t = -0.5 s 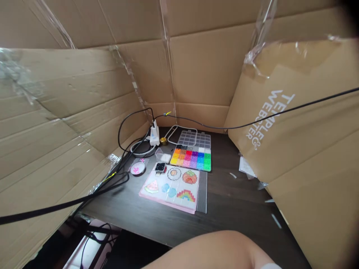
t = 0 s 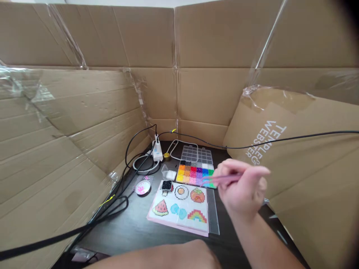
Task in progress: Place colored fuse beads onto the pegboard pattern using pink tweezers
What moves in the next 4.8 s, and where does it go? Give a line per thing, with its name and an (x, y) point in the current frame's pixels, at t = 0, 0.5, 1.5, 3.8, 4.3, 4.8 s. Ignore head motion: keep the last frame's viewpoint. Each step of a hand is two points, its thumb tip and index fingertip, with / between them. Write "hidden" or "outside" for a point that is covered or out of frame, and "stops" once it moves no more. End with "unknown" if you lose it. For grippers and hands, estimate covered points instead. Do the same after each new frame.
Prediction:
pink tweezers: (223, 179) (220, 169) (214, 174) hidden hidden (220, 163)
left hand: outside (223, 263)/(232, 250) (219, 255)/(217, 221) stops
right hand: (259, 173)/(220, 172) (228, 164)/(223, 167) (217, 170)/(213, 172) unknown

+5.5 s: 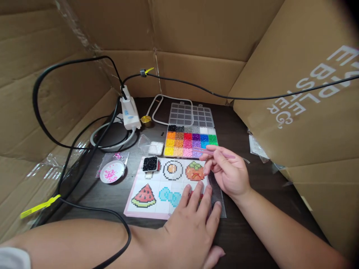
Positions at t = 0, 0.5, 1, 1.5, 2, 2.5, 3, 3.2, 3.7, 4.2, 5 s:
pink tweezers: (220, 154) (220, 152) (217, 151) (215, 151) (214, 152) (216, 152) (240, 141) (239, 147) (221, 161) (218, 160) (215, 144)
left hand: (228, 252)/(220, 204) (227, 252)/(221, 204) (227, 252)/(221, 205) (227, 252)/(220, 204) (227, 252)/(220, 203) outside/(239, 232) outside outside outside outside/(253, 262) (224, 250)/(231, 230)
right hand: (215, 151)/(207, 149) (219, 147)/(210, 146) (216, 146)/(208, 148) (215, 148)/(208, 149) (215, 148)/(206, 149) (215, 148)/(206, 150) (242, 136)/(242, 142) (233, 146)/(234, 143) (215, 164)/(214, 161) (211, 162)/(210, 160) (211, 140)/(204, 140)

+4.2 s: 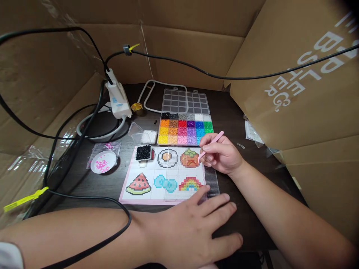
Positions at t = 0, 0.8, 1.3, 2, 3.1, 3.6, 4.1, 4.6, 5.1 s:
pink tweezers: (211, 146) (207, 129) (184, 117) (183, 124) stops
left hand: outside/(243, 237) (216, 229)/(223, 211) stops
right hand: (203, 148)/(203, 146) (203, 125)/(196, 126) (179, 116)/(177, 115) (177, 124)/(176, 125) stops

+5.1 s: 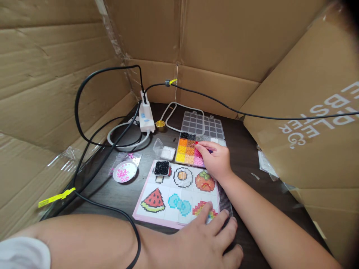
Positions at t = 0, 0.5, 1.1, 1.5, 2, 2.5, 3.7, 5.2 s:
pink tweezers: (203, 147) (219, 144) (243, 190) (239, 187) (236, 191) (236, 191) (234, 194) (232, 191)
left hand: (234, 266)/(242, 249) outside/(242, 248) outside/(242, 246) outside/(241, 244) outside/(241, 244) outside/(242, 244) stops
right hand: (198, 145)/(196, 145) (210, 140)/(208, 139) (236, 185)/(235, 182) (228, 182)/(227, 180) (225, 186)/(222, 186) (224, 187)/(222, 186) stops

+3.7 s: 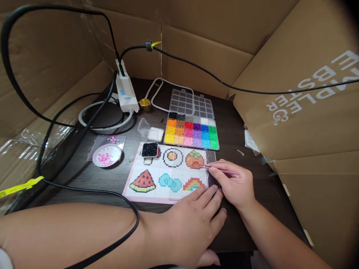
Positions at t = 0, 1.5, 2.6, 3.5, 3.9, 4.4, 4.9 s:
pink tweezers: (221, 169) (219, 166) (219, 166) (219, 166) (220, 166) (231, 148) (205, 124)
left hand: (226, 264)/(225, 209) (225, 263)/(225, 209) (225, 262)/(226, 209) (225, 263)/(226, 209) (225, 264)/(225, 210) (224, 265)/(225, 210) (217, 238)/(223, 209)
right hand: (211, 168)/(207, 167) (212, 165)/(209, 165) (212, 165)/(209, 164) (211, 165)/(209, 164) (213, 165)/(210, 163) (231, 143)/(228, 143) (203, 119)/(201, 118)

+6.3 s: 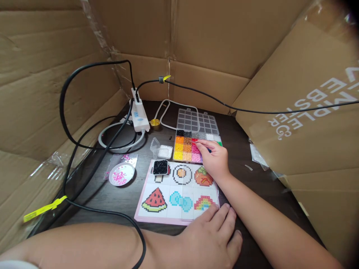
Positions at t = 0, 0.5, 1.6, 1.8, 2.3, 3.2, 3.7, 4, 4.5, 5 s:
pink tweezers: (201, 143) (202, 144) (235, 189) (235, 188) (235, 189) (235, 189) (234, 189) (234, 188) (234, 188) (237, 187)
left hand: (237, 253)/(238, 230) (237, 254)/(239, 230) outside/(242, 230) stops
right hand: (198, 144)/(196, 142) (199, 144)/(197, 142) (227, 185)/(223, 182) (227, 186)/(223, 183) (228, 186)/(222, 183) (227, 188)/(222, 185) (227, 188)/(222, 184) (227, 187)/(222, 184) (227, 187)/(223, 184) (231, 185)/(229, 181)

